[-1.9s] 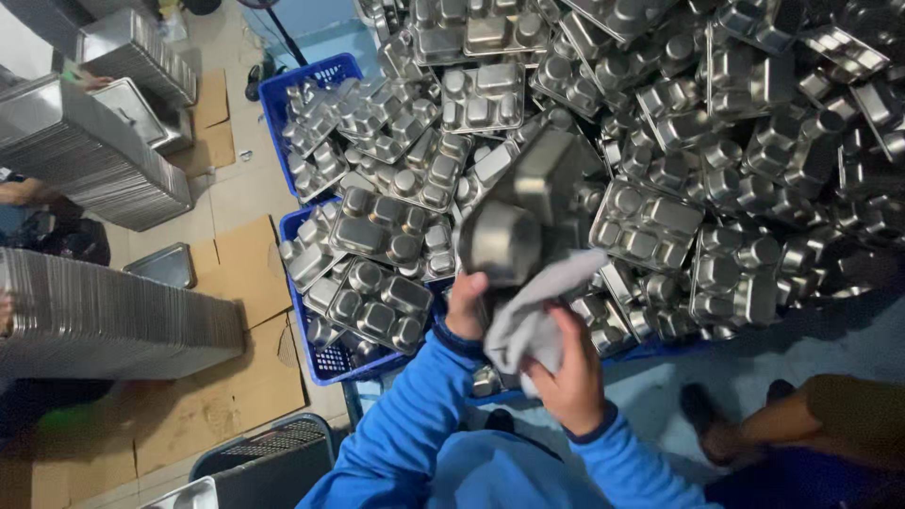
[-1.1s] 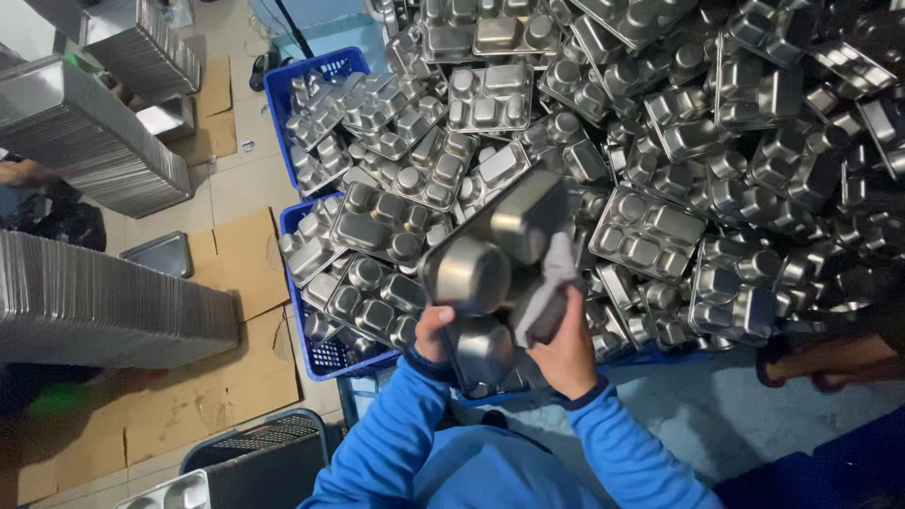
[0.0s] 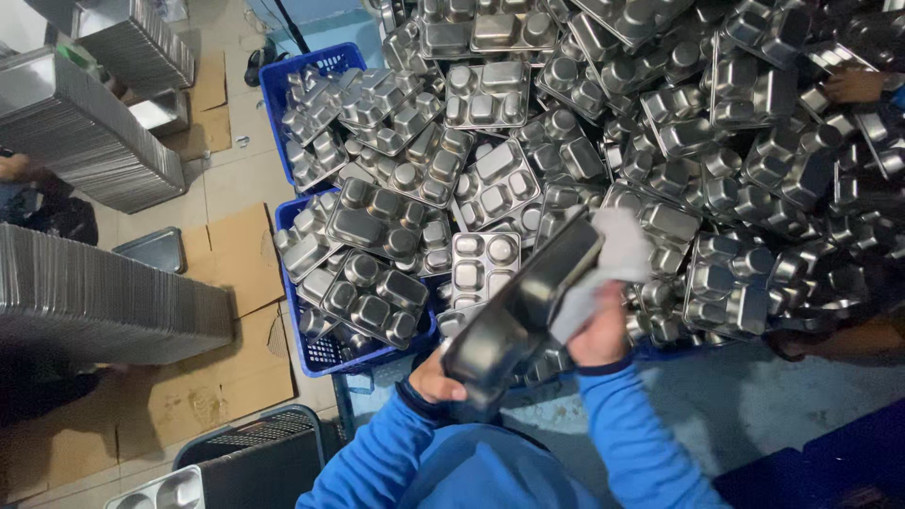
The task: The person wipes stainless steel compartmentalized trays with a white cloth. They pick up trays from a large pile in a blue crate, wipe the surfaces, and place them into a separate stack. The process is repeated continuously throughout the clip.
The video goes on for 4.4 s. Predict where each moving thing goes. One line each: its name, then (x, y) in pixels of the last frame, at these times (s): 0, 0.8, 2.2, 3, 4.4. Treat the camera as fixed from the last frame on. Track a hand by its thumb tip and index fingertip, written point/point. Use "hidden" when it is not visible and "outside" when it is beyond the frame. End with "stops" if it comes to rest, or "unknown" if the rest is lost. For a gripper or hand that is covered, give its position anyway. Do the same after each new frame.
white cloth: (608, 262) (559, 275) (574, 356) (602, 282) (522, 338)
steel compartment tray: (520, 308) (512, 350) (548, 253) (518, 269) (532, 324)
left hand: (461, 397)/(502, 316) (473, 420)/(511, 348) (458, 312)/(430, 238) (458, 318)/(464, 274) (488, 349)/(490, 297)
right hand: (618, 292)/(607, 247) (545, 271)/(549, 249) (588, 299)/(578, 299) (553, 293)/(558, 266) (508, 318)/(511, 300)

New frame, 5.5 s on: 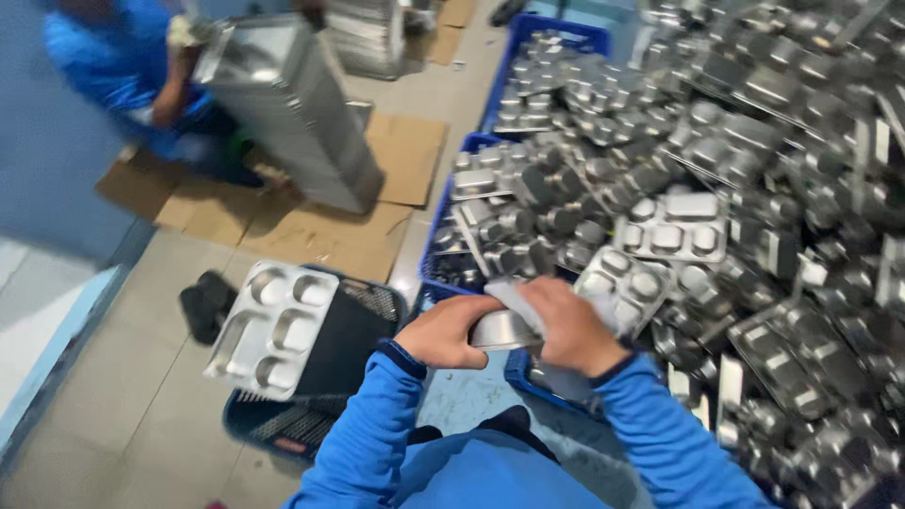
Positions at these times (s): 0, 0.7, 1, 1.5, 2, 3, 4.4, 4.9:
white cloth: (554, 328) (345, 341) (403, 328) (566, 367) (611, 375) (604, 299) (664, 224) (775, 267)
steel compartment tray: (506, 328) (280, 301) (276, 309) (276, 309) (276, 309) (276, 309) hidden hidden
steel compartment tray: (554, 198) (554, 198) (554, 198) (554, 198) (554, 198) (554, 198) (688, 136) (813, 228)
left hand: (478, 353)/(503, 300) (308, 353)/(287, 323) (373, 330)/(356, 305) (543, 349)/(551, 348) (603, 366)/(613, 366) (614, 323)/(616, 304) (647, 205)/(665, 150) (740, 250)/(774, 242)
right hand: (537, 330)/(525, 285) (336, 310)/(335, 304) (407, 318)/(403, 306) (593, 371)/(591, 351) (624, 406)/(644, 365) (621, 321)/(616, 313) (665, 225)/(665, 217) (723, 304)/(772, 261)

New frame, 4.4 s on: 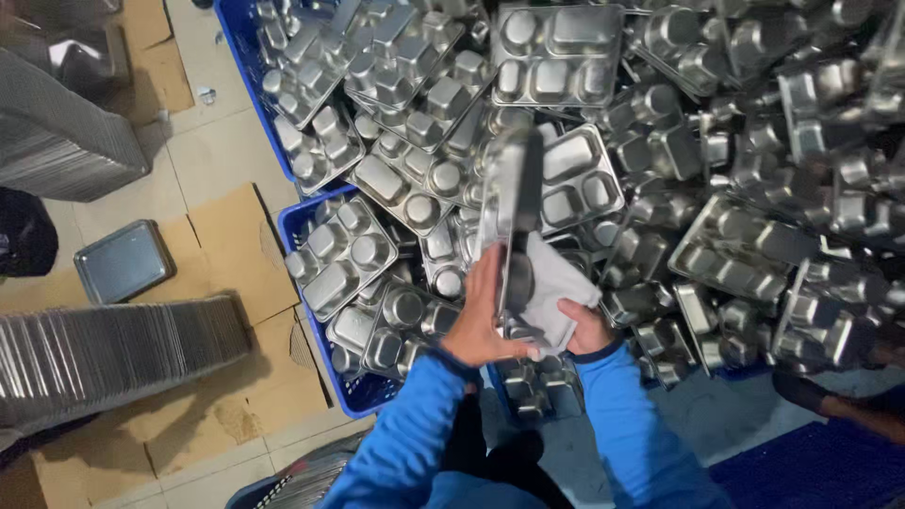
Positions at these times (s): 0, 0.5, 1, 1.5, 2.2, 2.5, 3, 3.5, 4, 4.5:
white cloth: (554, 293) (757, 458) outside outside outside outside outside outside outside outside
steel compartment tray: (509, 226) (761, 417) outside (781, 506) outside outside outside outside outside outside
left hand: (530, 342)/(496, 250) outside/(725, 396) outside outside/(762, 486) outside outside/(740, 478) outside outside outside outside
right hand: (559, 304)/(548, 274) outside/(757, 477) outside outside outside outside outside/(839, 504) outside/(876, 480) (894, 507)/(892, 441) outside

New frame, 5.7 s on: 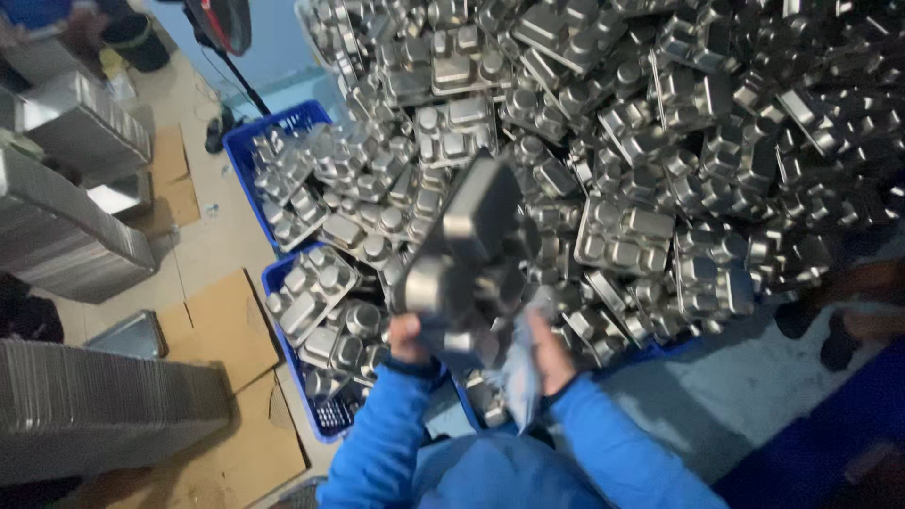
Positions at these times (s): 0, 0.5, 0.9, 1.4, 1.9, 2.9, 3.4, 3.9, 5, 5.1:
white cloth: (523, 361) (596, 309) (581, 313) (551, 249) (491, 390) (493, 365) (550, 317) (611, 350) (542, 337) (530, 340)
steel compartment tray: (464, 262) (513, 267) (499, 273) (489, 299) (526, 285) (538, 255) (525, 280) (514, 290) (522, 304) (525, 303)
left hand: (421, 329)/(444, 265) (473, 372)/(448, 291) (407, 327)/(431, 295) (435, 301)/(442, 268) (484, 333)/(488, 270) (459, 311)/(466, 239) (430, 315)/(454, 246) (406, 317)/(436, 257) (464, 356)/(484, 278) (459, 360)/(479, 282)
right hand: (588, 301)/(561, 284) (589, 292)/(590, 282) (568, 297)/(573, 294) (537, 321)/(550, 281) (497, 351)/(487, 333) (527, 349)/(515, 315) (555, 321)/(549, 301) (628, 363)/(627, 324) (543, 345)/(538, 304) (538, 341)/(534, 292)

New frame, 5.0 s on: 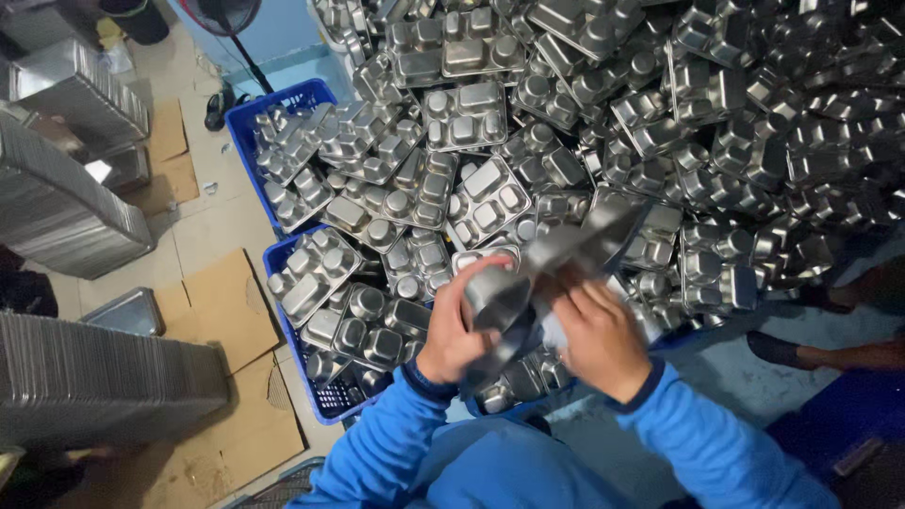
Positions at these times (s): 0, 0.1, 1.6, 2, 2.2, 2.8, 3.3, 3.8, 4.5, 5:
white cloth: (557, 325) (547, 327) (550, 311) (493, 379) (529, 366) (446, 464) outside (307, 487) (511, 390) (523, 320)
steel compartment tray: (544, 290) (546, 289) (438, 296) (504, 310) (497, 332) outside outside outside outside outside
left hand: (486, 341)/(504, 264) (479, 345)/(498, 268) (328, 341)/(363, 272) (457, 422)/(440, 336) (451, 447)/(427, 364) outside/(310, 496) outside outside (510, 381)/(508, 368) (543, 348)/(531, 320)
right hand: (558, 333)/(553, 292) (555, 329)/(551, 280) (549, 288)/(561, 270) (497, 345)/(489, 329) (529, 329)/(526, 313) (435, 462)/(404, 446) outside (324, 465)/(301, 467) (553, 396)/(548, 362) (570, 328)/(565, 323)

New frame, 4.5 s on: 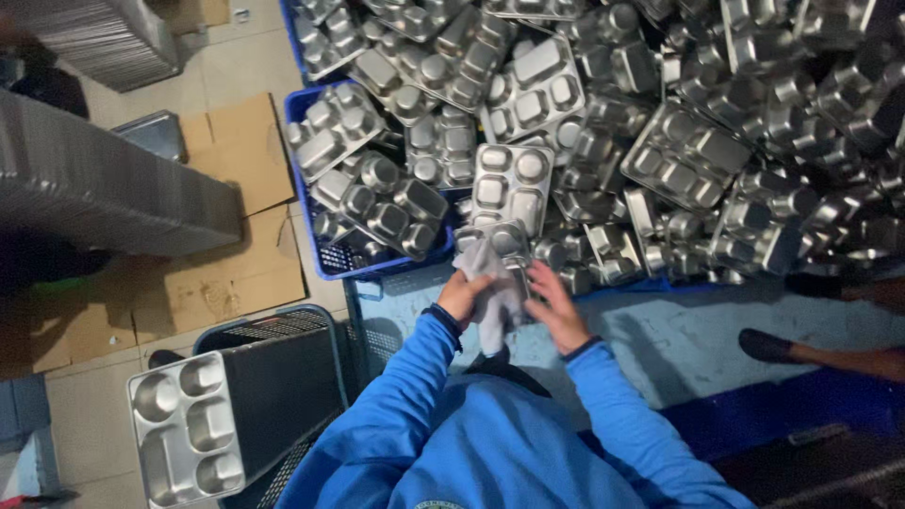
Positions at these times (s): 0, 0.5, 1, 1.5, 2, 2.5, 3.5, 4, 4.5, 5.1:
white cloth: (489, 287) (521, 222) (550, 221) (521, 210) (548, 195) (521, 151) (447, 307) (466, 278) (473, 250) (580, 234)
steel compartment tray: (511, 188) (511, 188) (511, 188) (501, 168) (520, 146) (522, 153) (478, 174) (405, 170) (454, 184) (449, 204)
left hand: (490, 278)/(492, 266) (533, 254)/(529, 224) (526, 180)/(514, 160) (533, 129)/(528, 128) (512, 155)/(535, 108) (496, 139)/(530, 135) (435, 235)/(473, 189) (281, 223)/(349, 162) (370, 289)/(424, 157) (332, 238)/(399, 186)
right hand: (529, 301)/(534, 268) (568, 241)/(566, 236) (564, 233)/(559, 224) (533, 225)/(534, 218) (538, 206)/(532, 196) (520, 201)/(526, 148) (471, 332)/(456, 294) (469, 298)/(469, 264) (462, 245)/(463, 196) (535, 234)/(578, 192)

